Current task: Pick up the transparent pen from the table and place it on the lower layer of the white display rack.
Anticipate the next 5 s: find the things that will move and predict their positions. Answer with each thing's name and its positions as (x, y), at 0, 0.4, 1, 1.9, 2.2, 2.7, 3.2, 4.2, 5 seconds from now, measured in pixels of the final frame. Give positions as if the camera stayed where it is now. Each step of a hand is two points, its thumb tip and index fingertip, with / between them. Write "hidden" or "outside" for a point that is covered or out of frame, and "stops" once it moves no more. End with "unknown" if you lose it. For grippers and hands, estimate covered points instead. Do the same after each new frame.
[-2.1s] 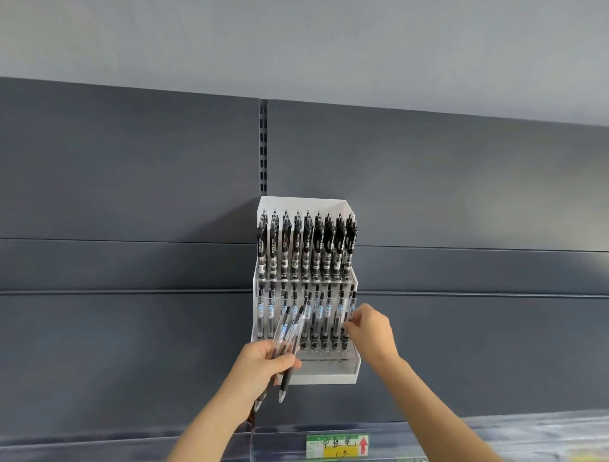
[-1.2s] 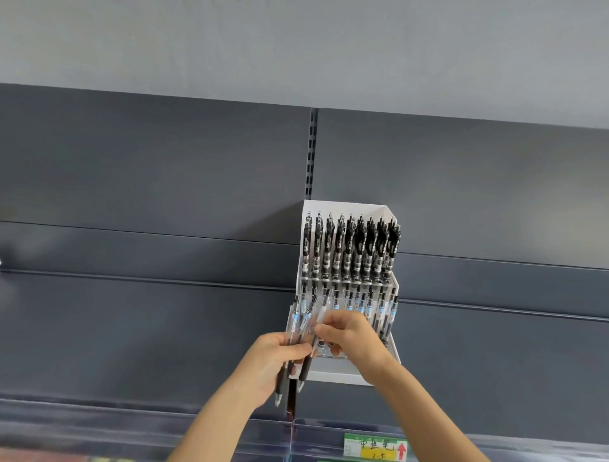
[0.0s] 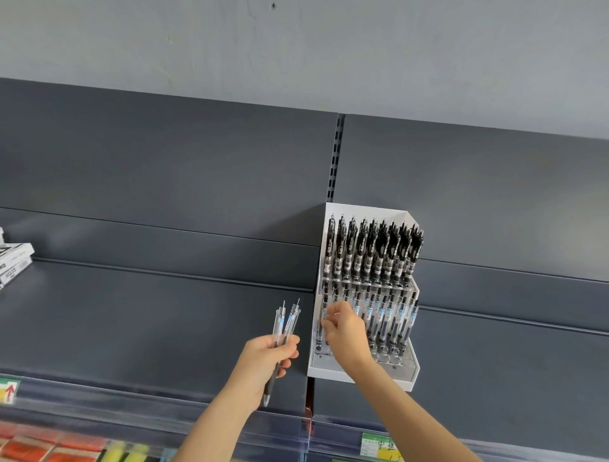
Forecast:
transparent pen with black grip: (285, 343) (282, 343) (313, 348) (332, 325) (333, 321) (333, 321) (333, 321) (333, 321) hidden
transparent pen with black grip: (275, 354) (274, 353) (299, 349) (288, 342) (294, 336) (328, 342) (358, 315) (343, 320) hidden
left hand: (296, 342)/(300, 342) (294, 341)/(300, 340) (317, 343)/(329, 344) (289, 338)/(296, 337) (296, 334)/(302, 327) (325, 332)/(341, 334) (324, 342)/(333, 333) (363, 357)/(359, 335) outside
right hand: (328, 319)/(325, 314) (331, 316)/(334, 312) (320, 314)/(325, 333) (332, 311)/(336, 304) (333, 313)/(338, 308) (336, 317)/(336, 329) (364, 294)/(362, 297) (446, 378)/(441, 370) outside

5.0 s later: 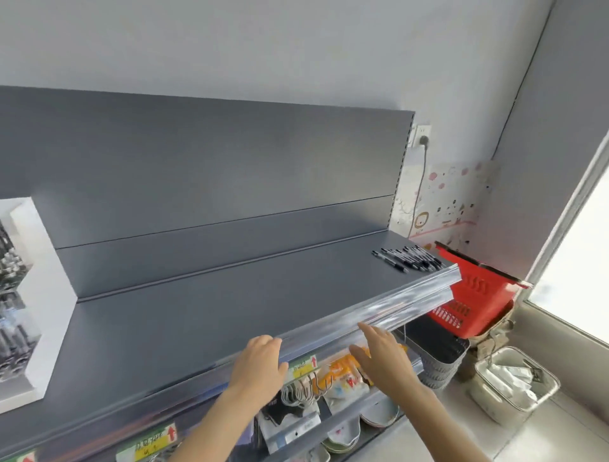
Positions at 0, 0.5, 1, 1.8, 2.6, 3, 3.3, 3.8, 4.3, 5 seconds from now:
bunch of transparent pens: hidden (396, 262) (396, 262) (398, 262) (388, 261) (378, 262) (357, 271) (263, 360) (131, 388) (8, 385)
pair of transparent pens: hidden (431, 259) (431, 259) (430, 257) (437, 250) (417, 247) (392, 252) (304, 314) (168, 342) hidden
left hand: (287, 350)/(283, 331) (367, 287)/(360, 277) (386, 262)/(375, 265) (405, 259)/(389, 258) (382, 264)/(386, 258) (379, 261)/(383, 256) (355, 268)/(361, 263) (266, 348)/(265, 343) (145, 373)/(146, 369) (20, 382)/(26, 371)
right hand: (349, 339)/(357, 313) (420, 291)/(425, 280) (439, 259)/(442, 255) (425, 259)/(434, 257) (432, 253)/(441, 251) (414, 248)/(414, 248) (389, 254)/(389, 253) (297, 315)/(303, 316) (162, 350)/(178, 341) (47, 339)/(52, 354)

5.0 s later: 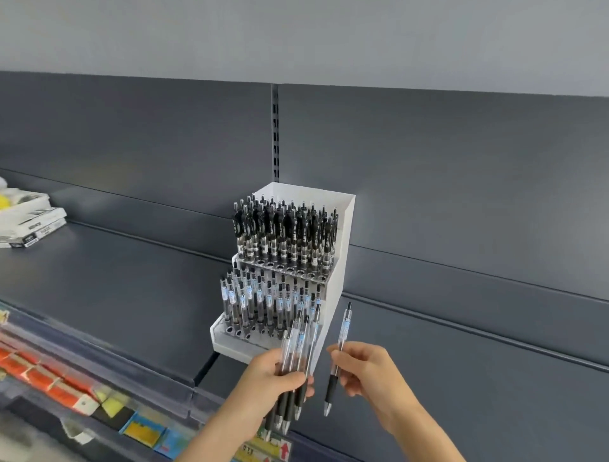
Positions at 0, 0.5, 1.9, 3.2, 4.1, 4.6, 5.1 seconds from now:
bunch of transparent pens: (293, 373) (182, 341) (158, 325) (156, 333) (168, 344) (168, 341) (166, 337)
transparent pen with black grip: (338, 359) (266, 331) (227, 302) (227, 302) hidden hidden hidden
transparent pen with black grip: hidden hidden (189, 325) (265, 313) stops
transparent pen with black grip: hidden hidden hidden hidden (203, 344) (269, 308) (275, 317)
left hand: (301, 377)/(306, 366) (203, 346)/(210, 340) (187, 330)/(195, 324) (186, 333)/(195, 328) (205, 345)/(213, 339) (196, 335)/(213, 331) (194, 333)/(203, 330)
right hand: (331, 352)/(329, 368) (260, 322)/(257, 333) (212, 299)/(205, 308) (268, 315)/(274, 318) (219, 314)/(209, 327) (289, 294)/(279, 313) (281, 306)/(278, 316)

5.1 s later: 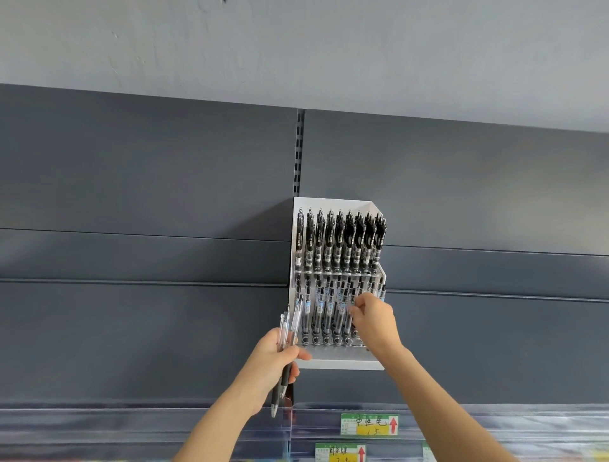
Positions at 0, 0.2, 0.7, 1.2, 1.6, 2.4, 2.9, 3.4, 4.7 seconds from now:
bunch of transparent pens: (285, 356) (288, 356) (306, 365) (308, 368) hidden hidden hidden hidden hidden
transparent pen with black grip: (291, 348) (293, 347) (316, 355) (327, 355) (373, 303) (363, 315) hidden hidden hidden
transparent pen with black grip: hidden hidden hidden hidden (301, 339) (307, 342) (327, 349) (382, 304) hidden
left hand: (294, 348)/(299, 344) (296, 348)/(300, 342) (323, 354)/(326, 347) (327, 352)/(332, 350) (310, 331)/(318, 334) (306, 339)/(316, 337) (326, 334)/(343, 340) (322, 341)/(319, 323) (475, 386)/(462, 364)
right hand: (354, 303)/(356, 313) (355, 306)/(356, 310) (328, 315)/(330, 325) (337, 321)/(336, 331) (382, 283)/(381, 281) (369, 303)/(366, 298) (339, 319)/(345, 336) (392, 289)/(393, 298) (558, 403)/(547, 372)

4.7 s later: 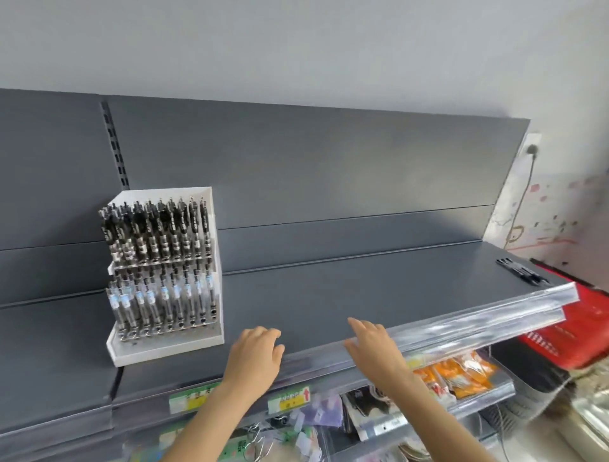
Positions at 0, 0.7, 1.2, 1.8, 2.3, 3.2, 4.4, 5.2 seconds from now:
bunch of transparent pens: (516, 272) (516, 272) (516, 272) (516, 272) (516, 276) (468, 273) (402, 377) (232, 340)
small bunch of transparent pens: (528, 271) (528, 271) (528, 271) (528, 271) (528, 271) (532, 273) (436, 325) (249, 324)
left hand: (283, 336)/(282, 321) (472, 316)/(465, 306) (505, 285)/(499, 280) (520, 269)/(505, 270) (520, 270)/(513, 270) (473, 278)/(467, 275) (403, 359)/(407, 358) (236, 315)/(245, 309)
right hand: (349, 333)/(349, 311) (541, 340)/(542, 322) (566, 299)/(568, 291) (565, 275)/(560, 271) (549, 268)/(541, 269) (530, 277)/(544, 269) (430, 331)/(444, 329) (240, 318)/(250, 324)

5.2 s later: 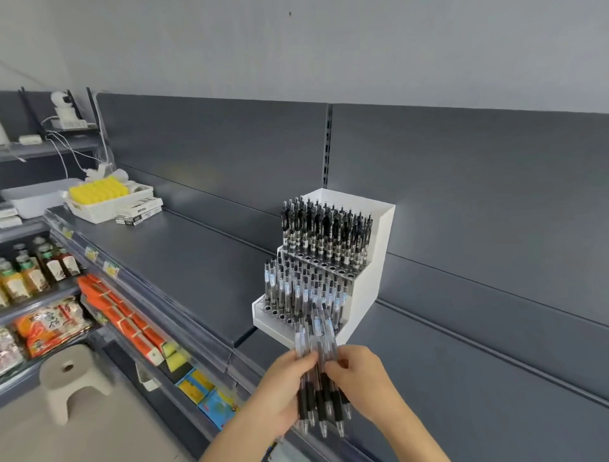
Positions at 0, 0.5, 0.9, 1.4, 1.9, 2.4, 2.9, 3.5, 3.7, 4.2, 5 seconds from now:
bunch of transparent pens: (304, 376) (277, 336) (264, 330) (255, 323) (255, 320) (243, 311) (222, 302) (219, 296) (217, 299) (216, 299) (211, 300)
transparent pen with black grip: hidden (302, 337) (301, 346) (345, 311) (337, 323) (329, 315) stops
transparent pen with black grip: hidden hidden hidden hidden hidden hidden (229, 306) (251, 287) (264, 282) (257, 283) hidden
left hand: (321, 355)/(335, 356) (291, 328)/(292, 325) (269, 329)/(275, 327) (260, 322)/(267, 319) (260, 319)/(267, 316) (249, 310)/(256, 306) (233, 301)/(243, 296) (227, 297)/(232, 292) (224, 298)/(230, 295) stops
right hand: (328, 360)/(331, 375) (290, 328)/(295, 339) (297, 330)/(293, 342) (343, 317)/(337, 327) (337, 326)/(332, 334) (323, 319)/(320, 326) (238, 288)/(231, 296) (258, 274)/(258, 284) (275, 271)/(270, 278) (264, 276)/(260, 281) (231, 275)/(230, 283)

